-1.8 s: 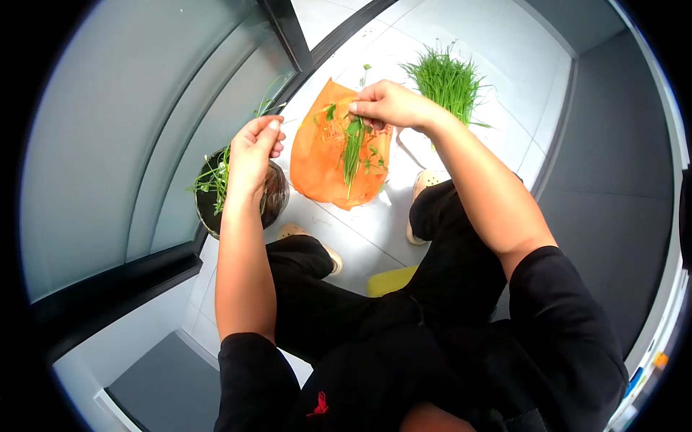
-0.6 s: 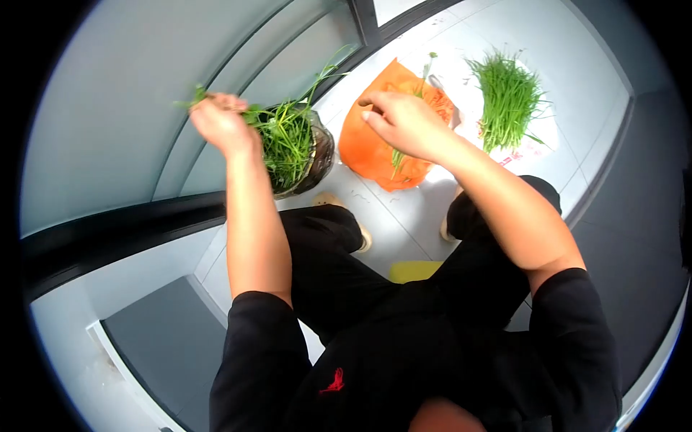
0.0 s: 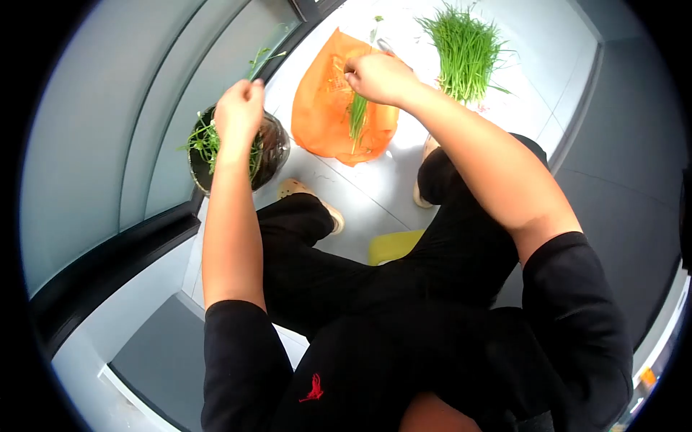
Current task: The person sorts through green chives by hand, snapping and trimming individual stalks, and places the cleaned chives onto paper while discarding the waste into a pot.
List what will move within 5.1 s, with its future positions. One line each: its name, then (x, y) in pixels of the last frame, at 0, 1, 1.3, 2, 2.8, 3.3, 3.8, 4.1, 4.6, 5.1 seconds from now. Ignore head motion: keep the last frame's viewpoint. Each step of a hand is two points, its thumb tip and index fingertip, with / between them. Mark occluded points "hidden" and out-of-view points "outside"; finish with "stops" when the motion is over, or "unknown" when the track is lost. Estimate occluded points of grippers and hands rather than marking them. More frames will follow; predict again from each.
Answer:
small bunch of chives: (357, 113) (356, 100) (352, 87) (329, 3) outside (304, 12) (293, 35) (319, 31) (471, 53) hidden
larger bunch of chives: hidden hidden hidden (345, 106) (345, 106) (345, 106) (345, 106) (345, 106) (345, 106) (358, 72)
left hand: (259, 80)/(251, 97) (352, 149)/(353, 149) (360, 131)/(360, 138) (320, 97)/(333, 88) (326, 96)/(325, 105) (204, 113)/(205, 115) (231, 113)/(223, 123) (235, 117)/(228, 130) (347, 73)/(333, 83) (349, 124)/(343, 133)
right hand: (353, 74)/(356, 74) (353, 144)/(356, 151) (354, 117)/(358, 123) (328, 62)/(336, 76) (344, 36)/(353, 49) (329, 49)/(336, 59) (317, 108)/(332, 114) (330, 93)/(341, 102) (477, 73)/(483, 82) (355, 110)/(367, 114)

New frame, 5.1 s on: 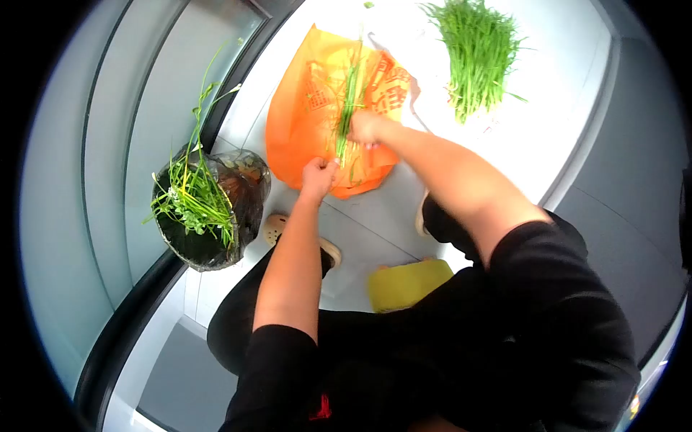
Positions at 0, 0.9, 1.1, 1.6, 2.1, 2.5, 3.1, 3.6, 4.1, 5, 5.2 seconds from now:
larger bunch of chives: (348, 110) (315, 359) outside outside outside outside outside outside outside outside outside
flowering chive stalk: (358, 59) (346, 88) (319, 78) (315, 69) (309, 59) (328, 30) (262, 53) (226, 71) (222, 110) (358, 45) (417, 49)
left hand: (338, 158)/(332, 169) (334, 164)/(343, 167) (334, 209)/(348, 212) (344, 235)/(345, 234) (316, 215)/(330, 212) (299, 211)/(320, 219) (282, 210)/(310, 198) (289, 221)/(310, 209) (285, 215)/(302, 207) (328, 239)/(344, 227) (301, 235)/(313, 227)
right hand: (345, 139)/(360, 143) (353, 159)/(360, 166) (352, 202)/(365, 213) (356, 229)/(363, 236) (353, 234)/(357, 246) (362, 222)/(343, 217) (339, 249)/(343, 256) (329, 257)/(339, 259) (352, 235)/(352, 209) (347, 211)/(354, 219) (372, 193)/(369, 205)

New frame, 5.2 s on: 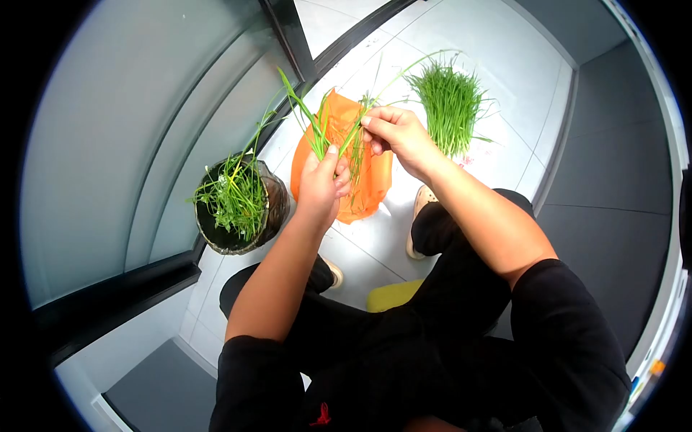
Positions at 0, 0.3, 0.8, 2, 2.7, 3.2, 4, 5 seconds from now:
larger bunch of chives: (319, 132) (338, 135) (334, 131) (270, 136) (209, 151) (216, 132) (406, 91) (390, 93)
flowering chive stalk: (387, 89) (390, 87) (405, 94) (397, 112) hidden hidden (174, 211) (174, 211)
left hand: (335, 147)/(340, 148) (353, 156)/(354, 152) (344, 150)/(351, 153) (288, 143)/(300, 144) (225, 166)/(249, 167) (234, 153)/(250, 157) (350, 149)/(369, 149) (345, 129)/(350, 131)
right hand: (366, 121)/(365, 128) (369, 129)/(367, 130) (366, 140)/(370, 139) (379, 119)/(375, 118) (232, 203)/(239, 197) (256, 148)/(263, 161) (387, 88)/(379, 109) (362, 116)/(350, 118)

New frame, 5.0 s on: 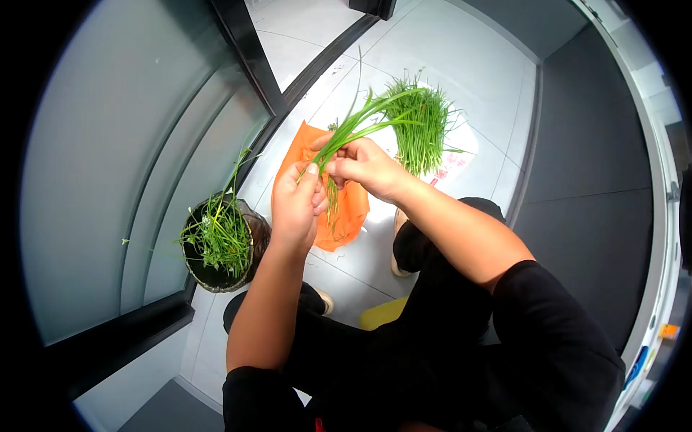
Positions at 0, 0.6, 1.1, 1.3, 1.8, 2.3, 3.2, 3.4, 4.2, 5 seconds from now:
larger bunch of chives: (351, 127) (343, 132) (308, 186) (311, 182) (304, 180) (302, 181) (303, 183) (307, 182) (360, 118) hidden
thin wispy chive scraps: (332, 200) (332, 200) (332, 200) (332, 200) (332, 200) (332, 200) (332, 200) (332, 200) (332, 200) (331, 175)
left hand: (314, 166)/(319, 167) (251, 158)/(252, 143) (239, 171)/(245, 148) (248, 170)/(251, 153) (250, 164)/(252, 152) (245, 165)/(242, 156) (249, 168)/(252, 152) (257, 172)/(257, 159) (186, 187)/(184, 183) (290, 222)/(286, 225)
right hand: (327, 154)/(317, 156) (352, 169)/(374, 184) (340, 219)/(358, 221) (341, 216)/(363, 217) (336, 211)/(360, 213) (335, 211)/(354, 216) (329, 221)/(351, 226) (329, 216)/(353, 224) (353, 133)/(370, 144) (327, 187)/(333, 190)

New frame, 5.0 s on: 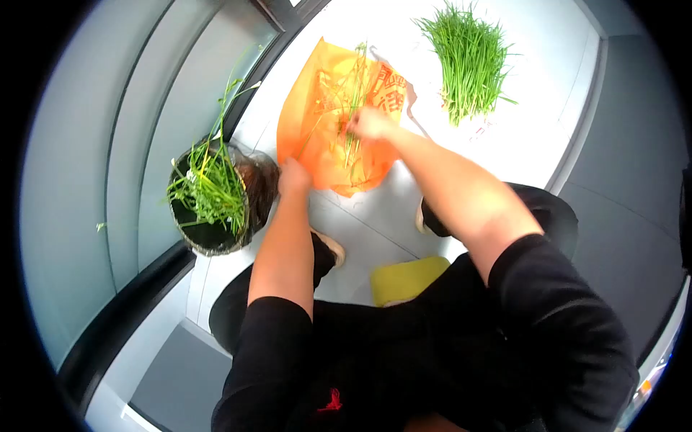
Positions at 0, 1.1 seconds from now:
left hand: (298, 165)/(294, 166) (320, 166)/(313, 159)
right hand: (348, 126)/(356, 130) (346, 158)/(357, 160)

